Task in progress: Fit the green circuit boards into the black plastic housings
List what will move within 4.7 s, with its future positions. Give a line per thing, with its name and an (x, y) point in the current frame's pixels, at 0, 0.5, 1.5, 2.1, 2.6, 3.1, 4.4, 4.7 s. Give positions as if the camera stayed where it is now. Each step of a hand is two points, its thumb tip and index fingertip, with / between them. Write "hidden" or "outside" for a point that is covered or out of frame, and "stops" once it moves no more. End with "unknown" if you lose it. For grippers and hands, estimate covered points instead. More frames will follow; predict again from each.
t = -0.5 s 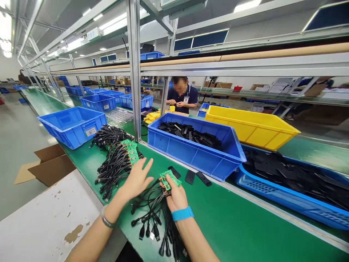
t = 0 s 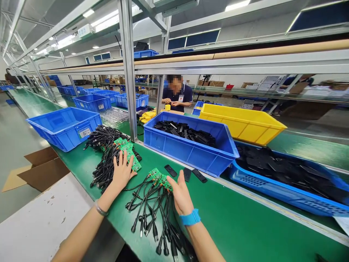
green circuit board strip with black cables: (161, 180) (151, 173) stops
green circuit board strip with black cables: hidden (129, 153) (129, 155) (169, 192) (188, 197) (187, 197) (187, 199) (189, 200)
left hand: (135, 172)/(133, 156) (136, 169)/(134, 154) (118, 156)/(112, 144) (156, 180)/(162, 187) (184, 190)/(182, 194) (184, 191)/(181, 197) (186, 197)/(181, 205) (182, 187)/(186, 195)
right hand: (168, 174)/(182, 170) (152, 202)/(162, 186) (140, 159)/(139, 162) (180, 187)/(172, 189) (201, 195)/(193, 193) (200, 193)/(192, 196) (191, 195)/(190, 196) (194, 194)/(189, 193)

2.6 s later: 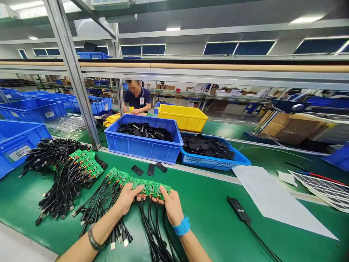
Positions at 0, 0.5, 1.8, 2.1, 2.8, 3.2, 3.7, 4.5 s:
green circuit board strip with black cables: (151, 190) (150, 190) (151, 192) (152, 193) (154, 193) (160, 198) (158, 187) (122, 181)
left hand: (146, 186)/(146, 189) (146, 186)/(145, 193) (149, 191)/(146, 200) (145, 183)/(149, 189) (152, 195)/(148, 200) (153, 196)/(149, 203) (157, 217)/(151, 190) (118, 190)/(118, 174)
right hand: (159, 184)/(154, 186) (159, 183)/(154, 188) (152, 188)/(152, 189) (155, 185)/(152, 186) (151, 192)/(151, 192) (155, 194)/(156, 192) (159, 182)/(156, 185) (152, 181)/(150, 183)

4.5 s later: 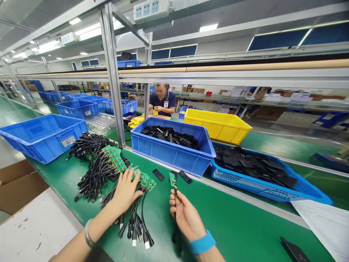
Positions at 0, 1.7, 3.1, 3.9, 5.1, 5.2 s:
single green circuit board with cable: (173, 180) (185, 209) stops
handful of flat black plastic covers: hidden hidden (230, 158) (224, 156) (173, 186) (173, 188)
left hand: (139, 190)/(141, 174) (162, 143)/(163, 140) stops

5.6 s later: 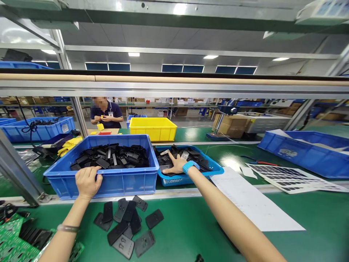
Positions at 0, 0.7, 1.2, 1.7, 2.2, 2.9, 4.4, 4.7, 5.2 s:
handful of flat black plastic covers: (172, 164) (172, 164) (172, 164) (168, 162) (171, 160) (143, 206) (141, 209) stops
left hand: (100, 172)/(100, 167) (99, 172)/(100, 168) (99, 172)/(100, 167) (99, 172)/(100, 168) (99, 172)/(100, 168) (99, 172)/(101, 168) (107, 202)/(117, 186) (95, 163)/(92, 148) (103, 169)/(103, 156)
right hand: (164, 172)/(170, 153) (167, 173)/(165, 159) (166, 172)/(166, 160) (169, 169)/(165, 160) (170, 161)/(171, 157) (145, 208)/(139, 197) outside unknown

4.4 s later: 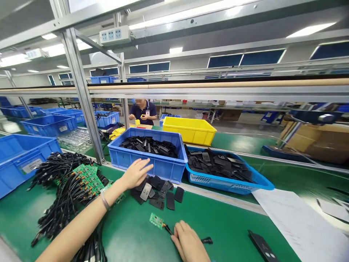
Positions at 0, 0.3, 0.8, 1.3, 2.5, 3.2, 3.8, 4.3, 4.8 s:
single green circuit board with cable: (157, 221) (157, 221) (157, 221) (157, 221) (157, 221) (157, 221) (157, 221) (157, 221) (169, 228)
bunch of black plastic housings: hidden hidden (151, 147) (151, 147) (153, 147) (157, 136) (145, 182) (145, 186) (146, 187)
black plastic housing: hidden hidden hidden hidden hidden hidden hidden (139, 246) outside
left hand: (144, 174)/(152, 166) (137, 147)/(136, 135) (140, 153)/(140, 144) (143, 157)/(146, 139) (149, 155)/(155, 137) (155, 144)/(157, 122) (139, 184)/(146, 166) (134, 192)/(142, 169) outside

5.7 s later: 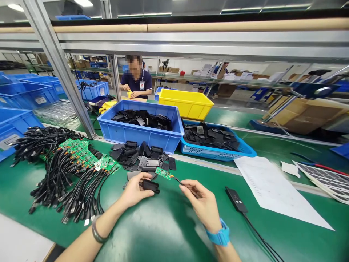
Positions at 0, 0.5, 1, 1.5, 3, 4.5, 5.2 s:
single green circuit board with cable: (164, 173) (154, 183) (152, 187) (151, 191) (155, 194) (153, 195) (152, 194)
black plastic housing: (150, 186) (153, 185) (152, 188) (151, 191) (155, 195) (153, 195) (152, 194)
left hand: (154, 195)/(152, 179) (154, 187)/(153, 173) (151, 181)/(153, 176) (152, 183)/(152, 181) (157, 186)/(158, 184) (158, 186)/(154, 183) (157, 185)/(153, 181)
right hand: (182, 187)/(180, 185) (173, 201)/(168, 200) (168, 204)/(163, 206) (164, 204)/(165, 208) (161, 201)/(163, 214) (159, 203)/(164, 217) (157, 202)/(158, 216)

